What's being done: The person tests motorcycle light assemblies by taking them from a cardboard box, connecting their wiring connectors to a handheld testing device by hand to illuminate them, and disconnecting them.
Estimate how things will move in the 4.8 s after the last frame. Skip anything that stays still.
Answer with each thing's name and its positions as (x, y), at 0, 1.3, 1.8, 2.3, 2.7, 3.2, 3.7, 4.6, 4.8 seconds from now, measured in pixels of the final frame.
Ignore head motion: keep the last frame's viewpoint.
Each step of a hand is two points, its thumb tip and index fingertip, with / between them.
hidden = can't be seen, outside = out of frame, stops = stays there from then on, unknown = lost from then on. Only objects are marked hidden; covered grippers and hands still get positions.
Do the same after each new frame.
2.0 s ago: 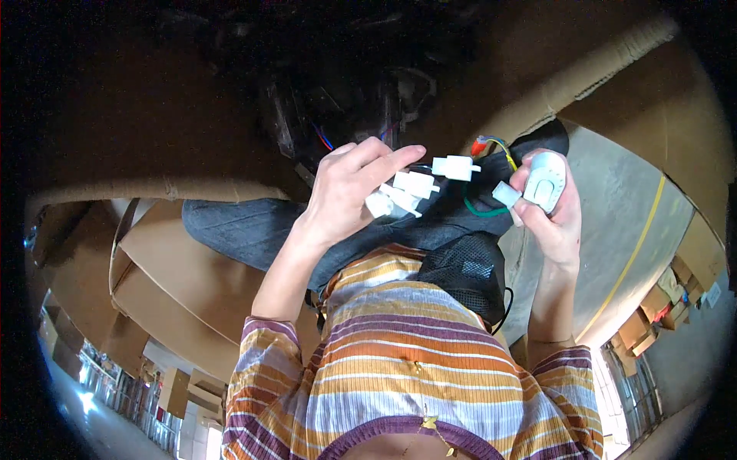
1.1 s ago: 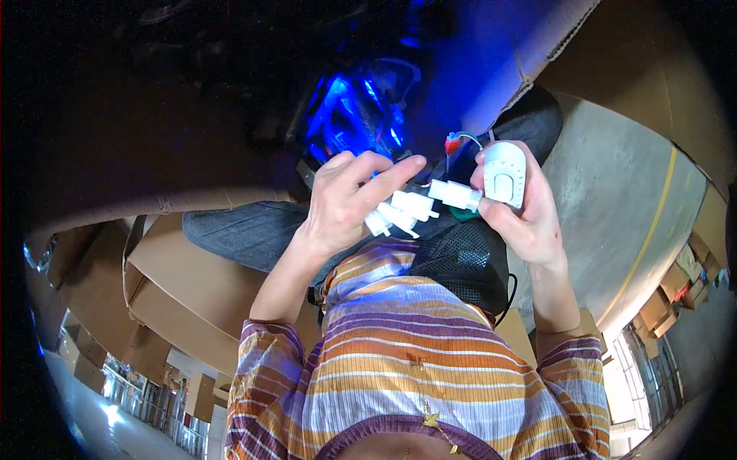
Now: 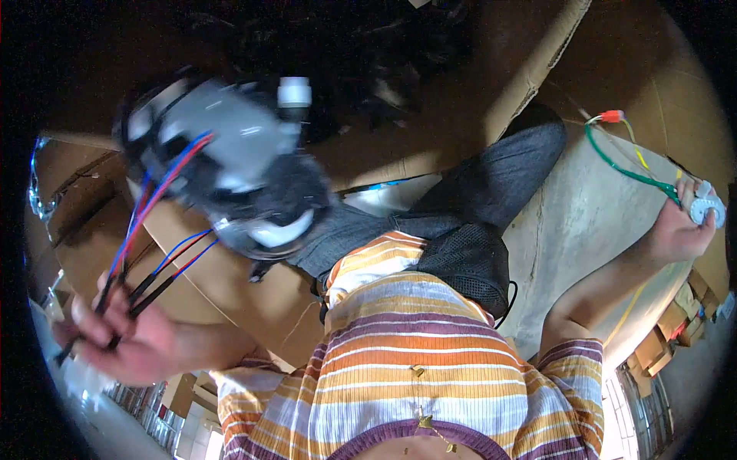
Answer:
white handheld tester with green wire: (705, 207) (634, 192) (592, 203) (562, 209) (551, 202) (540, 208) (539, 198) (543, 208) (545, 203)
bunch of black motorcycle lights with white connectors: (225, 167) (249, 252) (152, 275) hidden hidden hidden hidden hidden hidden
bunch of black motorcycle lights with white connectors: hidden (354, 125) (354, 125) (354, 125) (354, 125) (374, 125) (422, 141) (423, 145) (420, 151)
left hand: (76, 348)/(62, 317) (98, 376)/(86, 347) (109, 324)/(107, 315) (191, 270)/(181, 269) (162, 272)/(160, 266) (402, 62)/(402, 68) (459, 182)/(469, 187) (482, 218)/(484, 216) (486, 218)/(489, 213)
right hand: (708, 220)/(704, 189) (623, 186)/(624, 173) (578, 207)/(589, 194) (548, 217)/(560, 195) (539, 213)/(546, 191) (526, 220)/(532, 196) (520, 221)/(522, 186) (534, 225)/(530, 193) (548, 203)/(536, 190)

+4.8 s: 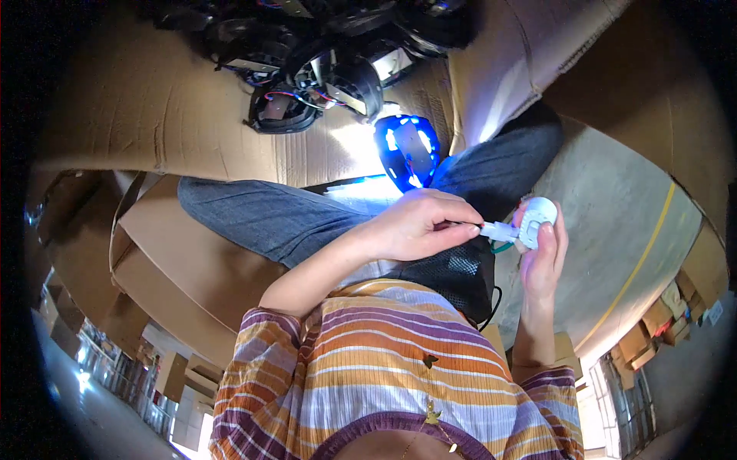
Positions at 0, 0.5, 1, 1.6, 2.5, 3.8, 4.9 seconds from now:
white handheld tester with green wire: (537, 222) (526, 219) (510, 219) (503, 215) (508, 218) (481, 232) (490, 204)
bunch of black motorcycle lights with white connectors: (407, 151) (366, 144) (355, 136) (344, 133) (392, 156) (387, 169) (341, 124)
left hand: (471, 233)/(475, 227) (328, 112)/(330, 107) (320, 100)/(321, 99) (304, 113)/(303, 106) (400, 233)/(420, 219) (407, 265)/(424, 251) (241, 79)/(246, 79)
right hand: (539, 224)/(528, 205) (519, 222)/(516, 203) (498, 233)/(503, 200) (488, 230)/(500, 194) (481, 249)/(486, 201) (467, 246)/(474, 214) (488, 207)/(482, 187)

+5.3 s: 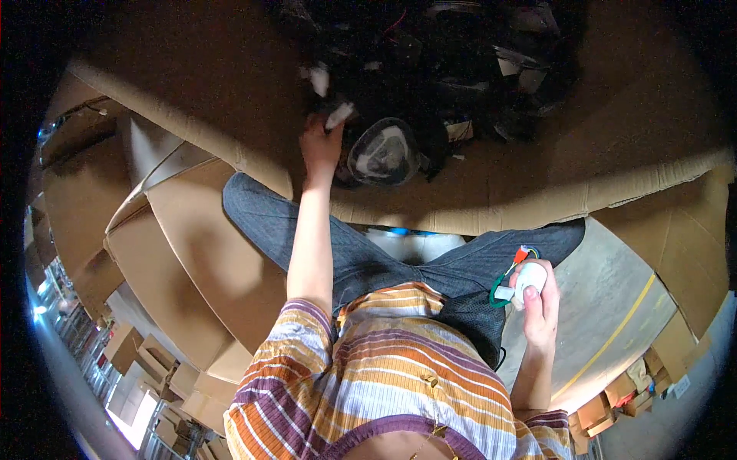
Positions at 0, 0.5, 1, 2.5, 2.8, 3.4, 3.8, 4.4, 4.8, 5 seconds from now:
white handheld tester with green wire: (529, 282) (516, 285) (520, 281) (543, 303) (537, 307) (541, 299) (540, 289) (517, 307) stops
bunch of black motorcycle lights with white connectors: (382, 152) (369, 155) (381, 149) (438, 232) (438, 234) (445, 236) (454, 230) (459, 245) stops
left hand: (342, 118)/(328, 110) (348, 78)/(342, 72) (421, 92)/(412, 76) (449, 283)/(442, 283) (426, 288)/(447, 281) (437, 294)/(453, 287) (438, 286)/(456, 284) (446, 326)/(454, 318) (448, 321)/(457, 314) (450, 318)/(458, 311)
right hand: (526, 285)/(523, 267) (501, 297)/(511, 270) (503, 294)/(520, 265) (520, 324)/(533, 283) (514, 325)/(528, 288) (519, 311)/(535, 278) (519, 300)/(536, 270) (494, 324)/(506, 292) (506, 332)/(509, 288) (509, 320)/(509, 284)

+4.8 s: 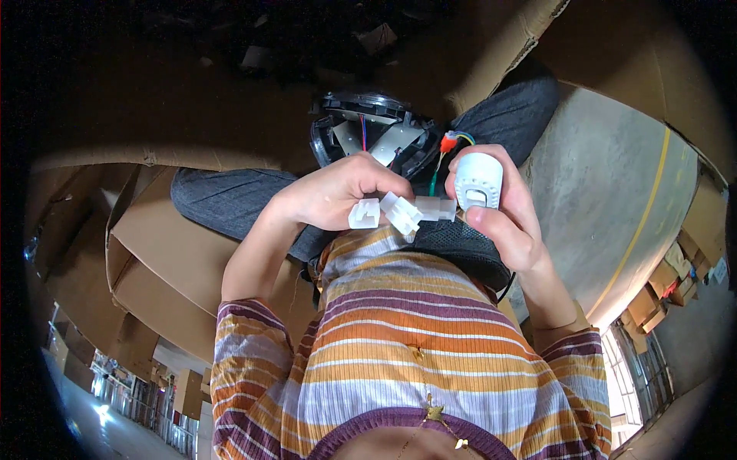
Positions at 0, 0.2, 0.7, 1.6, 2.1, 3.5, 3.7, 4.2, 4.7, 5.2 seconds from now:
white handheld tester with green wire: (478, 183) (473, 176) (475, 156) (493, 134) (476, 128) (489, 188) (491, 173) (529, 164) (520, 154) (507, 142)
bunch of black motorcycle lights with white connectors: (371, 135) (369, 133) (356, 132) (289, 50) (279, 47) (359, 136) (356, 130) (347, 121) (270, 67) (258, 66)
left hand: (398, 230)/(410, 218) (399, 225)/(410, 214) (409, 225)/(414, 206) outside outside (387, 234)/(408, 207) (386, 237)/(413, 204) (370, 207)/(382, 174) (186, 59)/(212, 42) (202, 26)/(215, 12)
right hand: (475, 220)/(459, 158) (471, 201)/(458, 154) (457, 169)/(460, 145) (475, 155)/(484, 109) (461, 148)/(471, 106) (481, 218)/(472, 161) (483, 204)/(476, 153) (519, 175)/(505, 146) (530, 153)/(504, 138) (513, 134)/(489, 127)

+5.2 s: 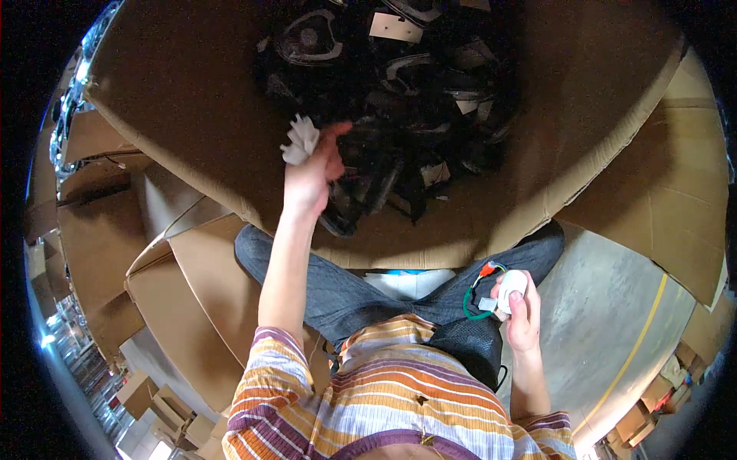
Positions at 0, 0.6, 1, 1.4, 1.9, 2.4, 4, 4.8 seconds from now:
white handheld tester with green wire: (511, 290) (505, 278) (506, 277) (496, 282) (484, 304) (525, 319) (539, 313) (510, 303)
bunch of black motorcycle lights with white connectors: (363, 190) (374, 192) (386, 187) (381, 186) (371, 237) (425, 254) (442, 280) hidden
left hand: (332, 133)/(342, 124) (351, 84)/(356, 86) (357, 86)/(366, 87) (353, 129)/(357, 126) (376, 240)/(384, 209) (400, 338)/(433, 313) (391, 306)/(398, 293) unknown
right hand: (516, 287)/(502, 278) (509, 274)/(497, 268) (502, 277)/(496, 265) (493, 282)/(489, 270) (471, 323)/(480, 290) (501, 343)/(510, 298) (540, 315)/(534, 301) (505, 306)/(503, 297)

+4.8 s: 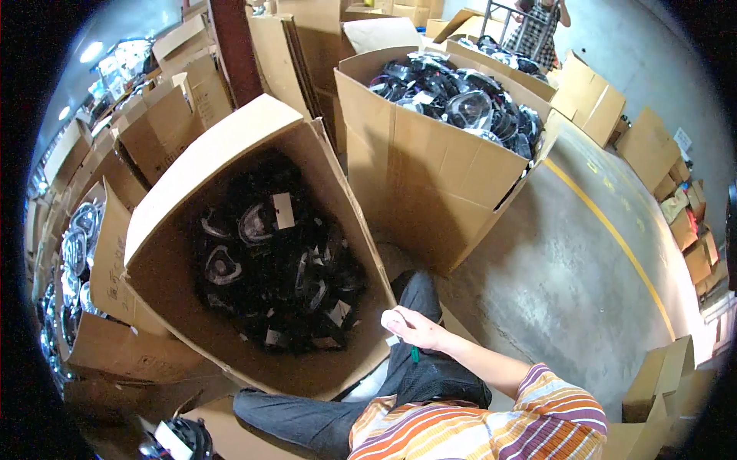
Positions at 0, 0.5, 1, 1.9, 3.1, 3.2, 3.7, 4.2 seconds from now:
white handheld tester with green wire: (393, 321) (395, 315) (434, 289) (458, 281) (441, 299) (439, 299) (423, 300) (419, 310)
right hand: (388, 323)/(389, 323) (390, 316)/(394, 317) (430, 288)/(431, 293) (457, 280)/(456, 282) (436, 302)/(442, 299) (435, 302)/(442, 300) (419, 305)/(424, 303) (414, 313)/(417, 309)

